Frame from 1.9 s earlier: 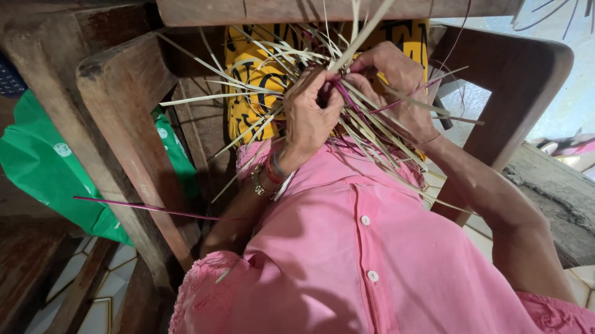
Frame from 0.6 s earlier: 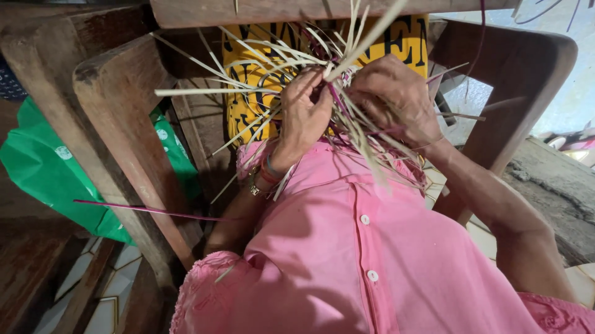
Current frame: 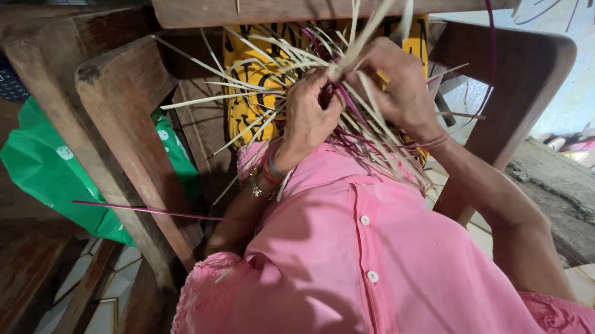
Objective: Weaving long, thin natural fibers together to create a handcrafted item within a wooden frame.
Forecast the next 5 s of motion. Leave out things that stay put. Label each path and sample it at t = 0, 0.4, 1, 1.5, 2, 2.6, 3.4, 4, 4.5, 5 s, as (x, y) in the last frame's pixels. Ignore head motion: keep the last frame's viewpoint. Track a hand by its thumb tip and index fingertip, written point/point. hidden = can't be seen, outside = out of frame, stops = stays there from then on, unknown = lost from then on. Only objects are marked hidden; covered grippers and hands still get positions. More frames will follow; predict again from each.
left hand: (336, 88)/(336, 74) (333, 88)/(334, 75) (334, 85)/(339, 77) (333, 86)/(340, 73) (334, 86)/(335, 71) (342, 96)/(342, 78) (325, 97)/(326, 84) (334, 90)/(339, 79) (341, 85)/(324, 93) (324, 127)/(323, 84)
right hand: (353, 66)/(349, 65) (356, 78)/(353, 73) (364, 79)/(362, 79) (356, 76)/(354, 77) (358, 92)/(356, 91) (348, 75)/(351, 74) (362, 115)/(357, 113) (352, 89)/(346, 75) (346, 164)/(338, 107) (355, 115)/(354, 133)

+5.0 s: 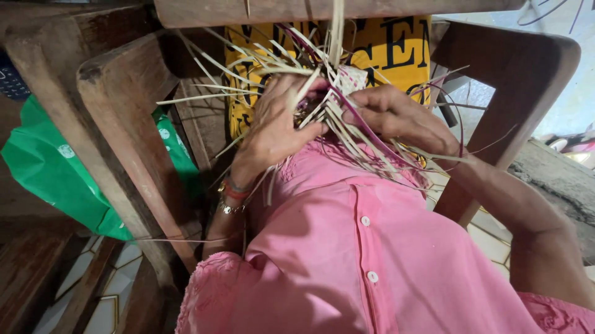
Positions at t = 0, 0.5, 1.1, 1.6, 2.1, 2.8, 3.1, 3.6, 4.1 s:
small woven basket with loose cream and magenta fibers: (338, 83) (374, 68) (340, 53) (318, 55) (315, 57) (306, 54) (301, 63) (272, 74) (274, 72)
left hand: (323, 128)/(323, 84) (298, 116)/(290, 56) (196, 37)/outside (311, 120)/(296, 109) (308, 104)/(310, 83) (306, 85)/(302, 71) (297, 91)/(300, 88) (266, 108)/(268, 102) (261, 104)/(270, 102)
right hand: (355, 116)/(354, 134) (404, 111)/(394, 130) (373, 117)/(375, 124) (329, 111)/(335, 116) (323, 120)/(333, 120) (329, 62)/(327, 54) (330, 64)/(319, 46) (287, 58)/(271, 44) (291, 80)/(293, 49)

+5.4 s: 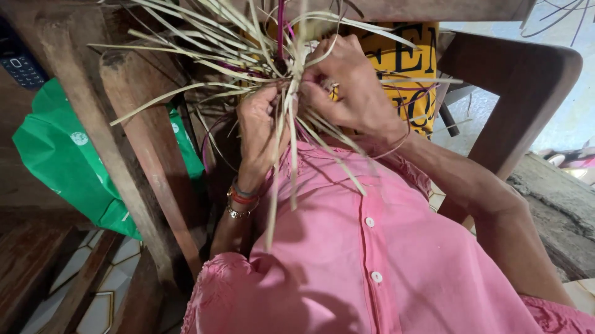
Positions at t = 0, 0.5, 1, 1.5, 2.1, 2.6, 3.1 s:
small woven basket with loose cream and magenta fibers: (296, 69) (308, 69) (305, 66) (302, 66) (292, 60) (299, 58) (309, 59)
left hand: (297, 93)/(302, 89) (292, 90)/(298, 91) (277, 95)/(287, 88) (281, 103)/(284, 87) (275, 93)/(281, 75) (280, 87)/(284, 79) (287, 106)/(288, 81)
right hand: (306, 83)/(315, 83) (569, 6)/(546, 7) unknown

